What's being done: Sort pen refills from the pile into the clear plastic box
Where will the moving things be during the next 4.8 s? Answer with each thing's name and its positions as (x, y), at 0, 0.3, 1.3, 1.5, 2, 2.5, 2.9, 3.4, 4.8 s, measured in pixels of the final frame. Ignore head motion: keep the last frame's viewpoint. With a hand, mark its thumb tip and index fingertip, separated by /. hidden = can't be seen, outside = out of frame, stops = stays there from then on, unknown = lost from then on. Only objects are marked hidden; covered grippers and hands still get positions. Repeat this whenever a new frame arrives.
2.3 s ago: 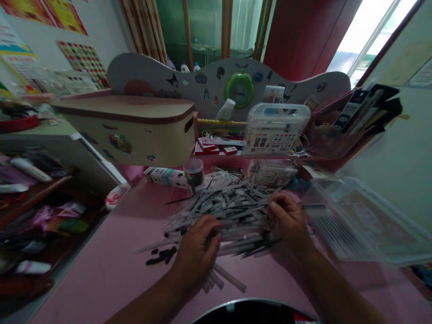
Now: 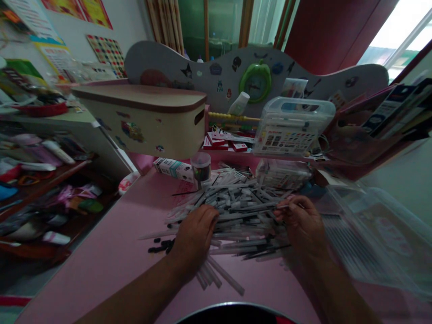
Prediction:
left hand: (215, 219)/(220, 220) (215, 218)/(220, 217) (219, 223)/(225, 221) (220, 225)/(227, 222) (222, 229)/(229, 226) (225, 231)/(233, 225) (217, 222)/(222, 216) (207, 209)/(204, 202) (215, 220)/(216, 211)
right hand: (288, 204)/(292, 205) (285, 205)/(288, 206) (270, 215)/(274, 217) (259, 222)/(262, 224) (249, 230)/(254, 231) (255, 231)/(251, 226) (264, 219)/(261, 214) (280, 214)/(274, 212) (277, 230)/(275, 230)

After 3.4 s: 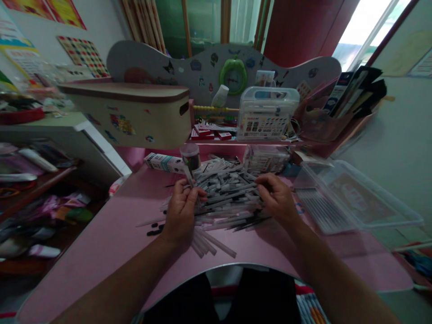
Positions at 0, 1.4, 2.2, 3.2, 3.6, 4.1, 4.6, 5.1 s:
left hand: (197, 188)/(195, 184) (205, 198)/(206, 191) (216, 209)/(221, 205) (216, 209)/(221, 204) (216, 209)/(221, 205) (216, 208)/(221, 204) (216, 205)/(223, 201) (220, 195)/(226, 193)
right hand: (261, 187)/(256, 186) (262, 204)/(261, 205) (242, 197)/(242, 192) (239, 200)/(240, 196) (238, 200)/(239, 198) (240, 197)/(239, 199) (241, 196)/(240, 196) (244, 193)/(243, 194)

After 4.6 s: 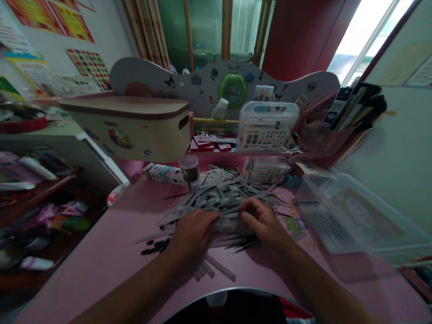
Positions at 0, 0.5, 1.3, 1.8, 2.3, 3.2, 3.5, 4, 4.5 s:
translucent gray pen: hidden hidden hidden hidden (194, 190) (197, 200) (206, 205) (211, 206) (213, 208)
left hand: (215, 221)/(222, 217) (220, 211)/(226, 208) (221, 221)/(226, 212) (219, 217)/(225, 210) (201, 200)/(201, 195) (205, 201)/(201, 199) (208, 202)/(209, 203) (212, 205)/(211, 204) (214, 207)/(214, 205)
right hand: (241, 213)/(240, 212) (245, 209)/(243, 210) (242, 207)/(249, 220) (239, 216)/(235, 212) unknown

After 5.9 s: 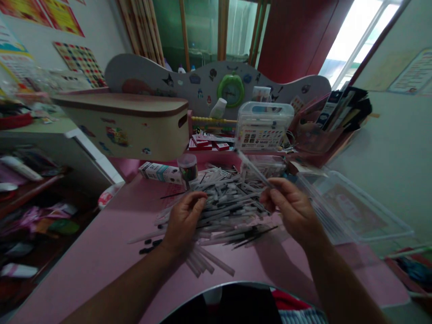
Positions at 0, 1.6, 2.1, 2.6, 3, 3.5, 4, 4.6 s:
left hand: (205, 200)/(208, 198) (202, 201)/(205, 199) (202, 201)/(204, 198) (202, 202)/(206, 199) (204, 207)/(210, 204) (203, 209)/(206, 207) (206, 203)/(209, 195) (217, 211)/(221, 202)

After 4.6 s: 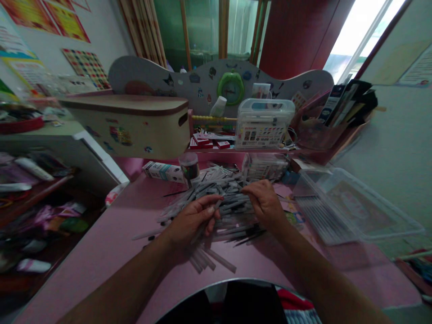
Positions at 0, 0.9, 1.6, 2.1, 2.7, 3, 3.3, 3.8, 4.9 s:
translucent gray pen: (208, 219) (217, 222) (207, 225) (205, 224) (211, 230) (210, 234) (212, 235) (219, 226) hidden
left hand: (218, 208)/(222, 199) (224, 221)/(228, 210) (210, 202)/(209, 187) (210, 201)/(207, 184) (220, 212)/(221, 198) (224, 217)/(224, 207) (228, 221)/(226, 215) (228, 222)/(228, 217) (210, 200)/(211, 205)
right hand: (249, 192)/(239, 194) (241, 208)/(231, 201) (254, 189)/(247, 185) (246, 205)/(244, 209) (244, 204)/(243, 205) (238, 204)/(238, 200) (234, 207)/(233, 203) (233, 211)/(230, 211) (242, 196)/(246, 200)

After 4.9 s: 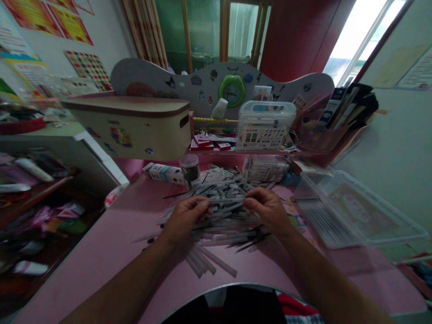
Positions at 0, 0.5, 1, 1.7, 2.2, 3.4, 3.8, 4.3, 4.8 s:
translucent gray pen: hidden hidden hidden hidden hidden (205, 203) (209, 205) (211, 207) (213, 209)
left hand: (211, 202)/(212, 207) (213, 206)/(214, 207) (212, 205)/(214, 204) (213, 209)/(217, 205) (211, 206)/(215, 204) (209, 199)/(211, 200) (215, 203)/(214, 203) (218, 205)/(216, 206) (222, 213)/(221, 209)
right hand: (243, 199)/(247, 203) (244, 203)/(246, 198) (246, 200)/(247, 201) (247, 196)/(250, 204) (242, 203)/(239, 210) (234, 205)/(238, 205) (230, 210)/(231, 209) (229, 212)/(231, 214) (228, 219)/(227, 220)

